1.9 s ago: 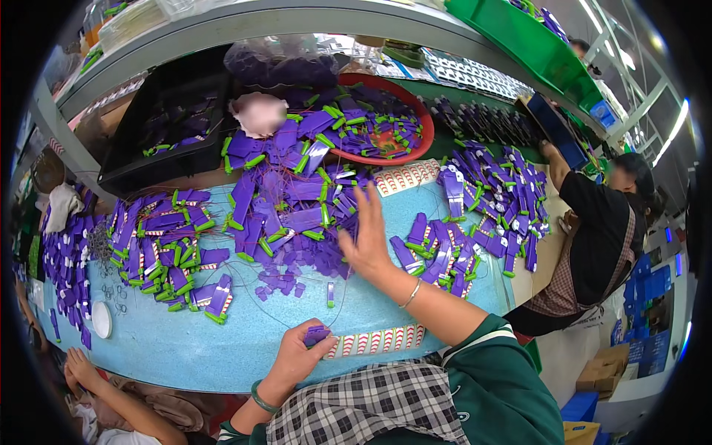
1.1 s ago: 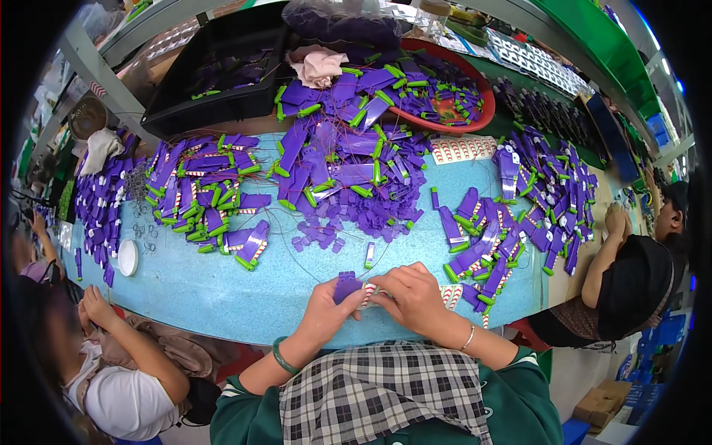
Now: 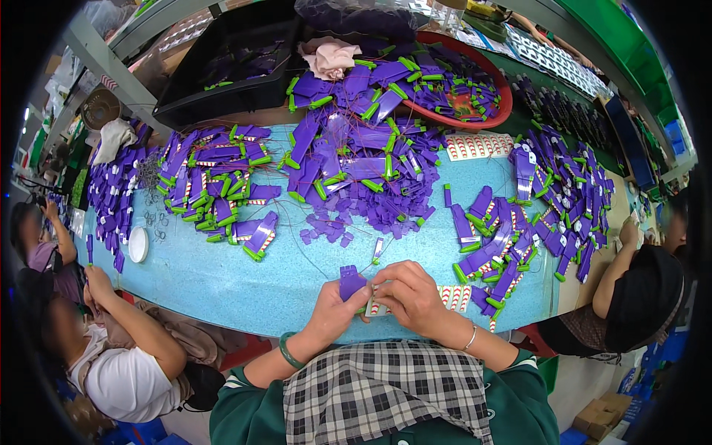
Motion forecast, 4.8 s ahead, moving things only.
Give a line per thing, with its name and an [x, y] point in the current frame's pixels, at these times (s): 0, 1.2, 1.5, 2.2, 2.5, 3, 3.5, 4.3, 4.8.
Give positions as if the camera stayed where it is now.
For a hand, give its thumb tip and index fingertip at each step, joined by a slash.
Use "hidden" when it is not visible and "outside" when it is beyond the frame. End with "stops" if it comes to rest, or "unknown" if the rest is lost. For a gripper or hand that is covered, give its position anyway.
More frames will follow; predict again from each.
purple toy knife body with green end: [353, 285] [348, 286] [347, 278] [367, 261] [370, 261] [370, 261] [374, 268] [382, 300] [384, 286]
sheet of red and white stickers: [418, 300] [399, 316] [410, 312] stops
left hand: [369, 288]/[374, 294] [362, 288]/[358, 283] [365, 284]/[363, 278] [371, 272]/[374, 248] [374, 279]/[381, 249] [379, 285]/[383, 252] [387, 287]/[390, 268] [387, 288]/[396, 308] [375, 300]/[375, 306]
right hand: [378, 295]/[384, 288] [389, 319]/[395, 313] [398, 282]/[398, 271] [385, 277]/[387, 272] [384, 273]/[386, 270] [383, 274]/[390, 273] [387, 275]/[400, 279] [391, 280]/[369, 275] [387, 271]/[392, 279]

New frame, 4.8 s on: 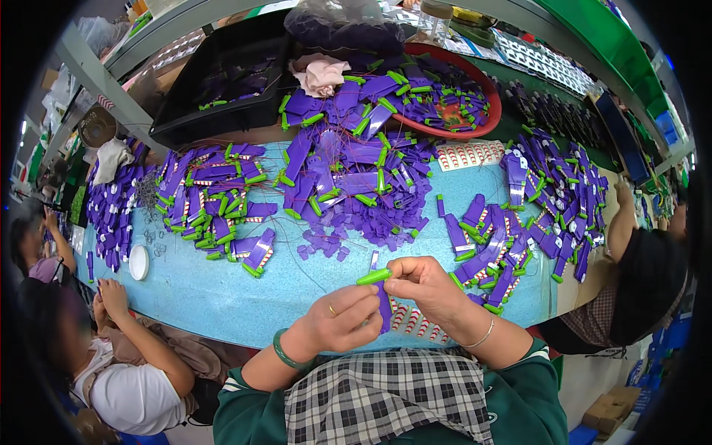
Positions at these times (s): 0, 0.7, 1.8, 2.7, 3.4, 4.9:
purple toy knife body with green end: [380, 298] [386, 308] [405, 276] [372, 315] [363, 309] [384, 301]
small purple blade with green tip: hidden hidden [375, 267] [389, 313] hidden hidden
left hand: [372, 311]/[372, 318] [372, 310]/[375, 309] [373, 278]/[370, 261] [379, 320]/[380, 307] [369, 316]/[370, 308] [392, 304]/[389, 304]
right hand: [383, 283]/[389, 290] [415, 306]/[408, 306] [415, 289]/[413, 270] [402, 321]/[389, 307] [392, 311]/[402, 301] [389, 294]/[397, 291]

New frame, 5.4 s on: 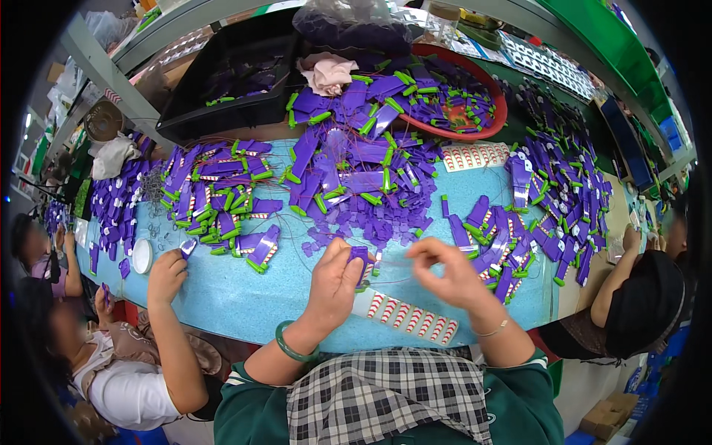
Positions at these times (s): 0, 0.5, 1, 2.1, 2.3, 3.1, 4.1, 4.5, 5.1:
purple toy knife body with green end: [359, 265] [465, 250] [486, 234] stops
purple toy knife body with green end: hidden hidden hidden [349, 282] [347, 282] [361, 289] [368, 275] [372, 280] [374, 286]
sheet of red and white stickers: [407, 317] [407, 317] [398, 309] [411, 303] stops
left hand: [364, 260]/[372, 262] [353, 219]/[346, 208] [298, 164]/[291, 161] [355, 293]/[363, 284] [354, 292]/[361, 282] [378, 299]/[375, 298] [374, 297]/[382, 265] [385, 299]/[388, 280] [389, 304]/[393, 287]
right hand: [412, 277]/[411, 259] [466, 255]/[464, 237] [398, 318]/[400, 299] [376, 296]/[378, 294] [375, 295]/[376, 295] [393, 288]/[394, 275] [382, 291]/[389, 286] [384, 291]/[397, 290] [387, 299]/[392, 282]

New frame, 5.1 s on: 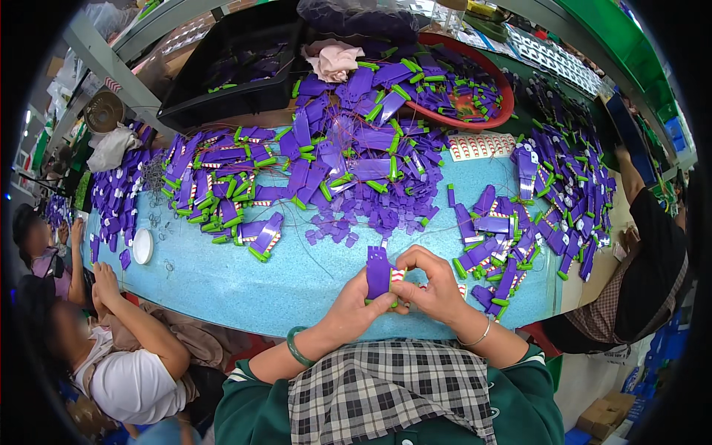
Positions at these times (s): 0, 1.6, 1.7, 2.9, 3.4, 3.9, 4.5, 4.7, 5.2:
purple toy knife body with green end: [379, 275] [386, 280] [386, 280] [386, 291] [397, 310] [428, 260] [407, 264] [401, 267] [409, 292]
small purple blade with green tip: [384, 244] [384, 244] [384, 244] [384, 244] [384, 244] [384, 251] [394, 277] [383, 269] [398, 287]
left hand: [394, 294]/[398, 276] [395, 296]/[402, 280] [395, 297]/[402, 281] [376, 297]/[379, 303] [382, 309]/[386, 314] [391, 269]/[385, 260] [392, 287]/[396, 271] [387, 279]/[388, 263] [388, 295]/[391, 284]
right hand: [392, 288]/[397, 271] [399, 286]/[410, 279] [399, 286]/[409, 276] [393, 272]/[397, 282] [394, 300]/[397, 319] [429, 276]/[426, 262] [416, 283]/[405, 269] [412, 281]/[403, 264] [420, 301]/[409, 286]

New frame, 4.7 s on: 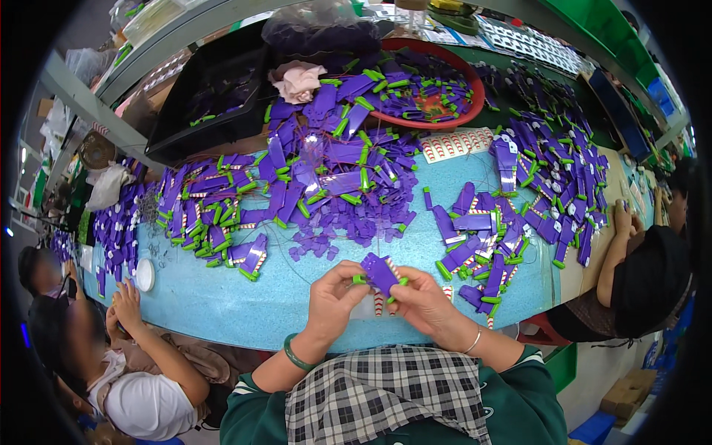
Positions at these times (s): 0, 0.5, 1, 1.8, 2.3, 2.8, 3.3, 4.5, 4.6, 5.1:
purple toy knife body with green end: [382, 275] [393, 298] [366, 303] [300, 265] [381, 293] [387, 293] [479, 247] stops
purple toy knife body with green end: hidden hidden hidden hidden hidden hidden [272, 191] [351, 274] stops
small purple blade with green tip: [360, 279] [379, 295] hidden hidden hidden hidden hidden hidden hidden hidden
left hand: [369, 288]/[367, 272] [373, 303]/[374, 293] [371, 311]/[371, 303] [305, 261]/[315, 256] [386, 301]/[382, 294] [395, 299]/[397, 298] [283, 211]/[279, 204] [360, 284]/[363, 271] [357, 282]/[361, 263] [360, 292]/[365, 261]
right hand: [392, 287]/[383, 272] [405, 306]/[391, 293] [389, 300]/[396, 289] [397, 246]/[392, 239] [389, 289]/[393, 280] [393, 285]/[399, 282] [416, 288]/[416, 273] [373, 288]/[377, 280] [372, 288]/[377, 282] [372, 290]/[380, 285]

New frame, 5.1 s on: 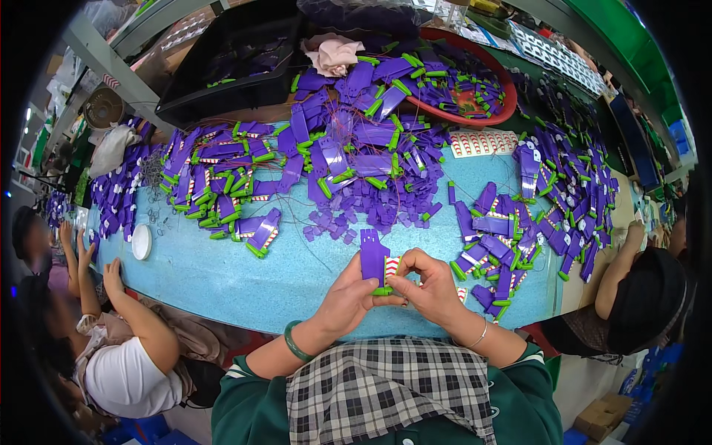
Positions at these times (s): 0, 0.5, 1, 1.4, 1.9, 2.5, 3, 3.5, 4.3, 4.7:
purple toy knife body with green end: [374, 260] [379, 267] [384, 279] [389, 302] [392, 289] [394, 300] [444, 230] [423, 263] [407, 274] [380, 296]
small purple blade with green tip: hidden hidden hidden hidden hidden hidden hidden hidden [380, 265] [395, 295]
left hand: [377, 280]/[385, 249] [392, 287]/[396, 266] [385, 281]/[399, 288] [397, 290]/[400, 310] [382, 295]/[380, 301] [379, 296]/[386, 294] [408, 210]/[404, 203] [399, 258]/[400, 247] [375, 272]/[376, 261] [387, 300]/[389, 292]
right hand: [389, 280]/[397, 275] [394, 278]/[406, 279] [383, 292]/[391, 267] [396, 285]/[381, 279] [397, 272]/[400, 278] [401, 309]/[409, 326] [440, 250]/[437, 238] [431, 278]/[429, 257] [418, 287]/[410, 267] [403, 306]/[398, 292]

